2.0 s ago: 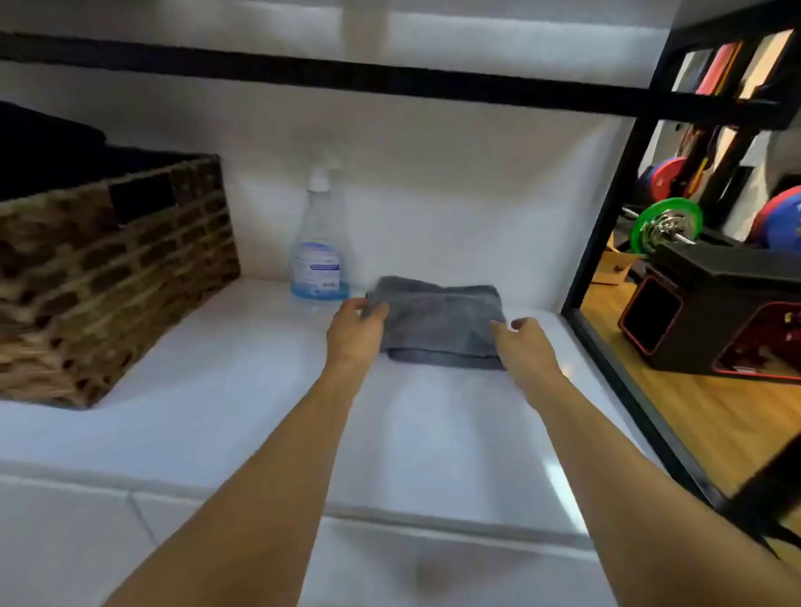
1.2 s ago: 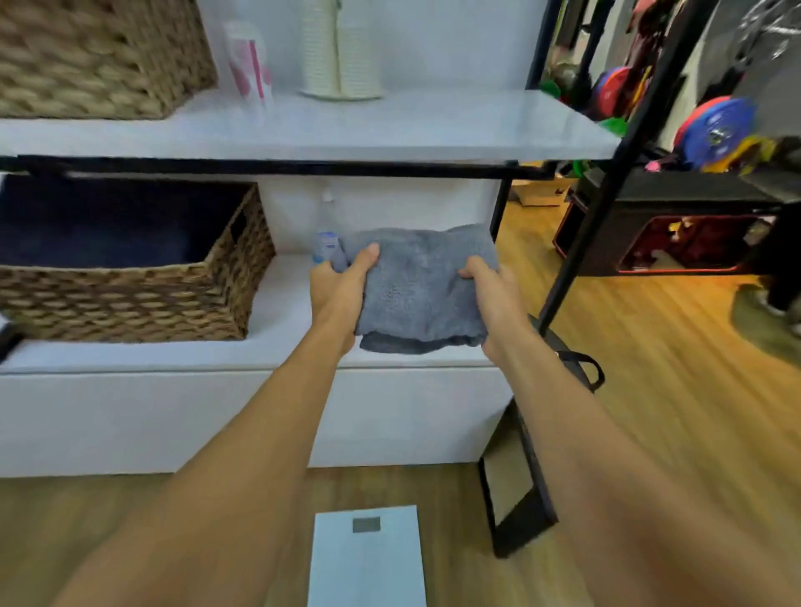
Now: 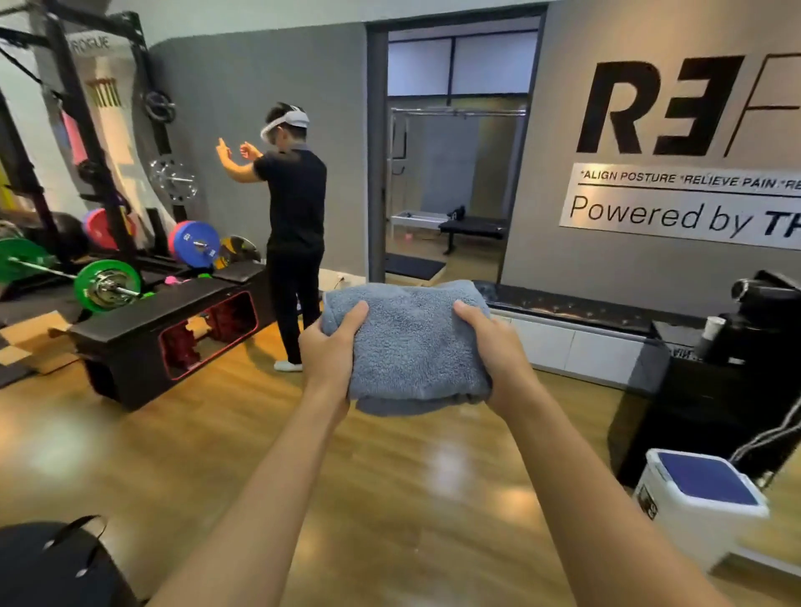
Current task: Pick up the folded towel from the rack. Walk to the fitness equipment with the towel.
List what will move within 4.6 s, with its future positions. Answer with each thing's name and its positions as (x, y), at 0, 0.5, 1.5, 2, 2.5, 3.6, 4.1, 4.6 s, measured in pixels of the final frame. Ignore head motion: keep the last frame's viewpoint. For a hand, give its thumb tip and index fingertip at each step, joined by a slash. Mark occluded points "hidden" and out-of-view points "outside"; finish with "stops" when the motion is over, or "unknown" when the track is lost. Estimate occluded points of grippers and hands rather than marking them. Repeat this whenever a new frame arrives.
gray towel: (411, 347) (452, 255) (440, 203) (438, 200) (449, 193) (467, 186) (465, 189) (461, 201)
left hand: (366, 305)/(362, 311) (432, 230)/(429, 235) (431, 191)/(431, 193) (431, 191)/(430, 192) (443, 187)/(444, 188) (462, 181)/(462, 182) (461, 185)/(460, 187) (456, 201)/(454, 203)
right hand: (452, 306)/(449, 316) (476, 235)/(475, 242) (451, 193)/(451, 197) (446, 193)/(447, 197) (456, 187)/(456, 191) (471, 180)/(471, 183) (468, 185)/(468, 187) (462, 195)/(464, 195)

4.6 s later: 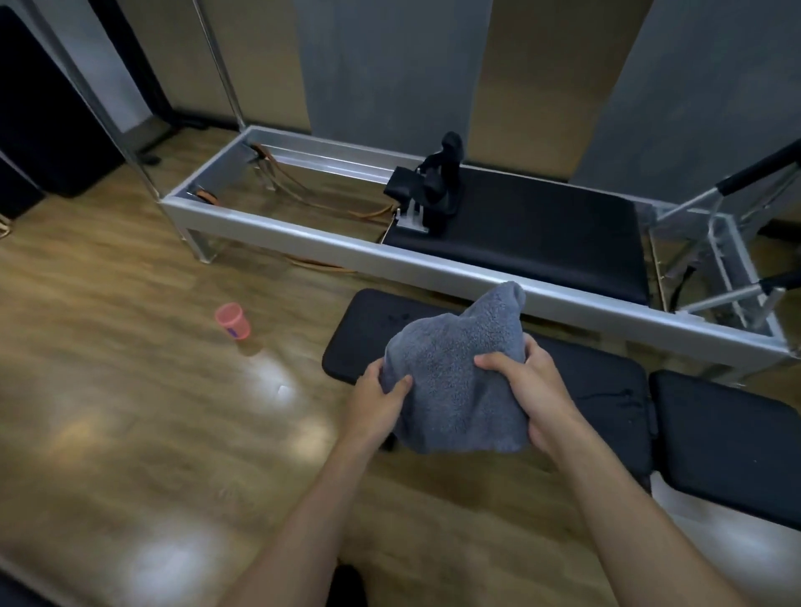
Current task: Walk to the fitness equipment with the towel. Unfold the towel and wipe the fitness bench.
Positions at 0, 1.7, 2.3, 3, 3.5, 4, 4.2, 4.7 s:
gray towel: (457, 375) (415, 320) (398, 340) (391, 331) (382, 321) (372, 336) (391, 303) (388, 346)
left hand: (410, 373)/(394, 359) (373, 313)/(389, 311) (371, 332)/(358, 318) (354, 286)/(363, 291) (345, 287)/(357, 296) (344, 280)/(357, 287) (353, 278)/(366, 284) (365, 292)/(365, 292)
right hand: (473, 354)/(489, 336) (387, 312)/(394, 303) (389, 313)/(396, 301) (364, 324)/(380, 307) (356, 321)/(364, 308) (348, 335)/(353, 322) (368, 292)/(375, 286) (367, 343)/(374, 330)

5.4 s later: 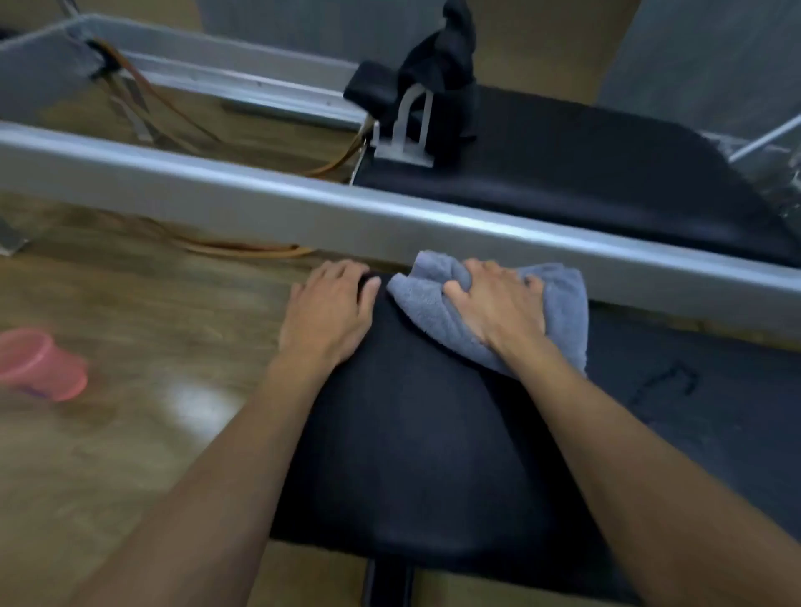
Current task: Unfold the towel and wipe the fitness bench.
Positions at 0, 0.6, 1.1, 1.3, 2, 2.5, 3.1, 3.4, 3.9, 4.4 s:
gray towel: (494, 310) (564, 512) (575, 422) (561, 328) (659, 498) (645, 346) (712, 442) (684, 352) outside (784, 373)
left hand: (370, 281)/(363, 273) (452, 312)/(449, 294) (481, 266)/(455, 268) (476, 258)/(447, 271) (599, 295)/(558, 311) (570, 294)/(548, 297) (629, 288)/(580, 321) (591, 299)/(572, 314) (708, 343)/(680, 335) (685, 297)/(647, 320)
right hand: (457, 285)/(463, 284) (509, 522)/(512, 453) (519, 415)/(515, 365) (518, 304)/(515, 293) (614, 488)/(605, 431) (608, 318)/(602, 305) (665, 422)/(657, 380) (650, 318)/(633, 315) outside (755, 333)/(726, 337)

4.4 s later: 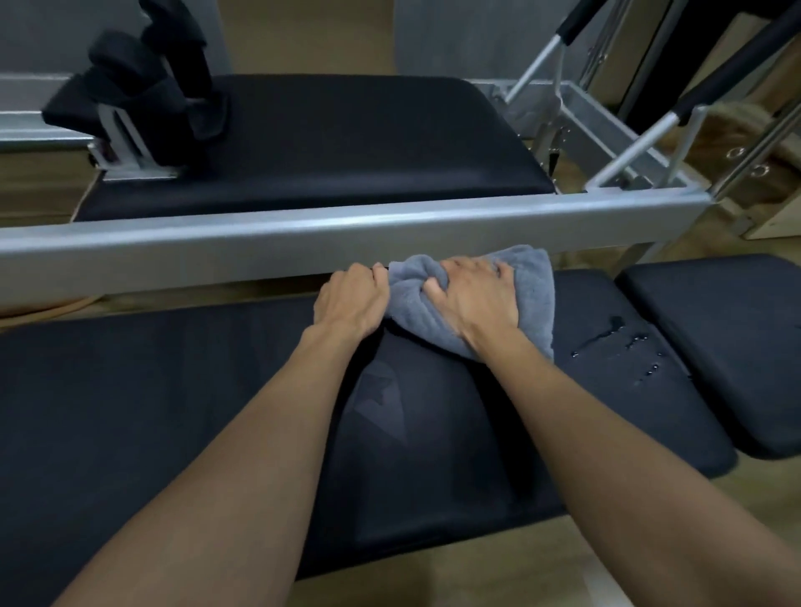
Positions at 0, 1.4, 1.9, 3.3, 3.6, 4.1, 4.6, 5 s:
gray towel: (476, 303) (617, 432) (576, 308) (660, 378) (658, 378) (623, 304) outside (784, 342)
left hand: (373, 261)/(366, 287) (485, 271)/(457, 284) (495, 262)/(467, 291) (536, 269)/(507, 285) (536, 268)/(511, 286) (545, 265)/(514, 277) (687, 253)/(654, 261) (663, 254)/(656, 277)
right hand: (436, 277)/(440, 282) (580, 429)/(571, 389) (545, 283)/(541, 278) (634, 377)/(621, 346) (625, 363)/(611, 340) (596, 299)/(589, 283) outside (709, 329)/(717, 296)

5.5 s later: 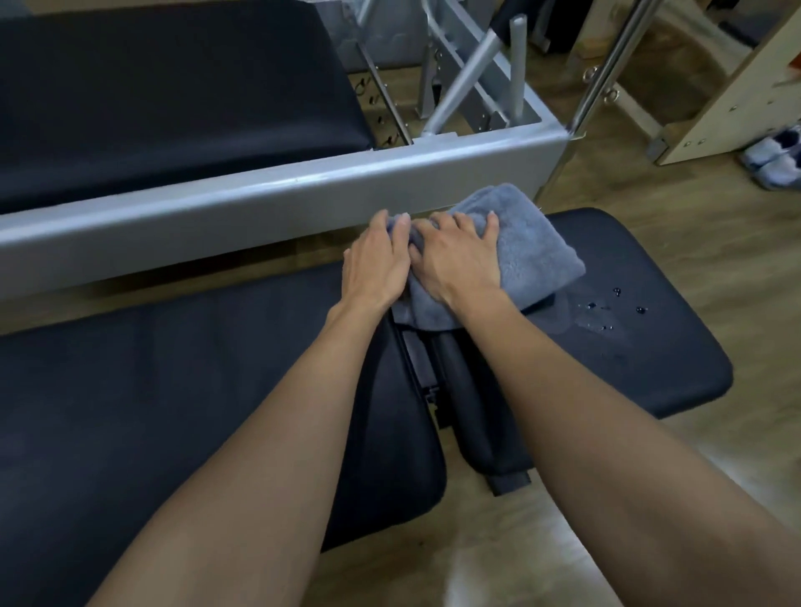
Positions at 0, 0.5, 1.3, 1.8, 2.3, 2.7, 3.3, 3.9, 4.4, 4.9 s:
gray towel: (486, 257) (544, 417) (587, 325) (586, 278) (613, 292) (663, 329) (647, 280) (565, 303) (554, 276) (564, 291)
left hand: (400, 214)/(392, 217) (433, 252)/(415, 251) (452, 244)/(434, 244) (481, 216)/(463, 244) (488, 212)/(464, 237) (485, 205)/(463, 242) (492, 233)/(464, 244) (537, 237)/(474, 240) (524, 220)/(509, 204) (525, 238)/(527, 239)
right hand: (410, 241)/(419, 232) (483, 439)/(489, 388) (525, 323)/(530, 292) (521, 264)/(523, 245) (560, 292)/(562, 262) (608, 311)/(603, 286) (603, 261)/(618, 233) (563, 240)/(559, 225) (606, 202)/(604, 206) (642, 230)/(607, 214)

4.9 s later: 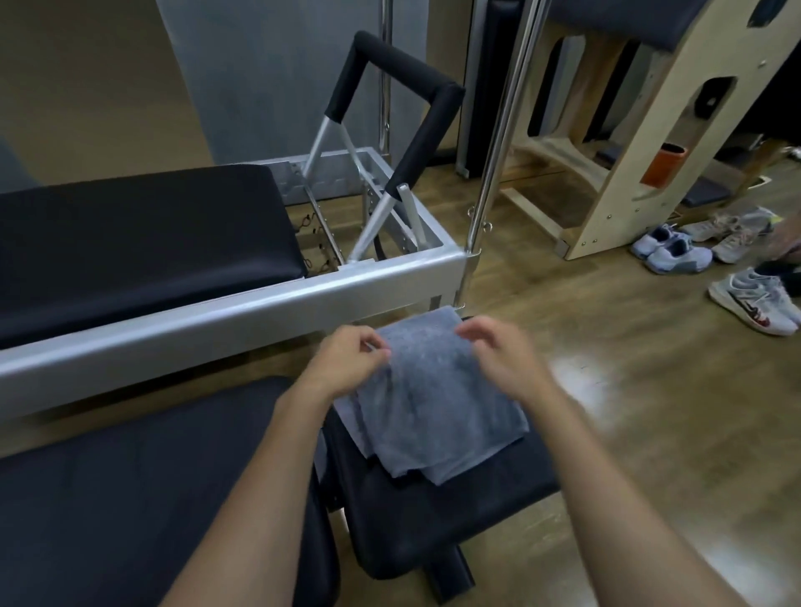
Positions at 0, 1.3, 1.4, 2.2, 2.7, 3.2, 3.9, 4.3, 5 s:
gray towel: (428, 395) (533, 425) (550, 451) (456, 425) (409, 420) (399, 435) (241, 525) (241, 419) (224, 534)
left hand: (392, 356)/(394, 357) (358, 348)/(356, 376) (354, 343)/(355, 371) (345, 357)/(336, 344) (327, 332)/(334, 364) (315, 366)/(321, 373) (85, 418)/(96, 423) (27, 431)/(29, 470) outside
right hand: (479, 344)/(455, 332) (500, 403)/(499, 367) (519, 430)/(517, 391) (403, 420)/(406, 384) (340, 406)/(350, 376) (336, 448)/(335, 410) (152, 531)/(201, 451) (175, 401)/(206, 374) (161, 513)/(198, 452)

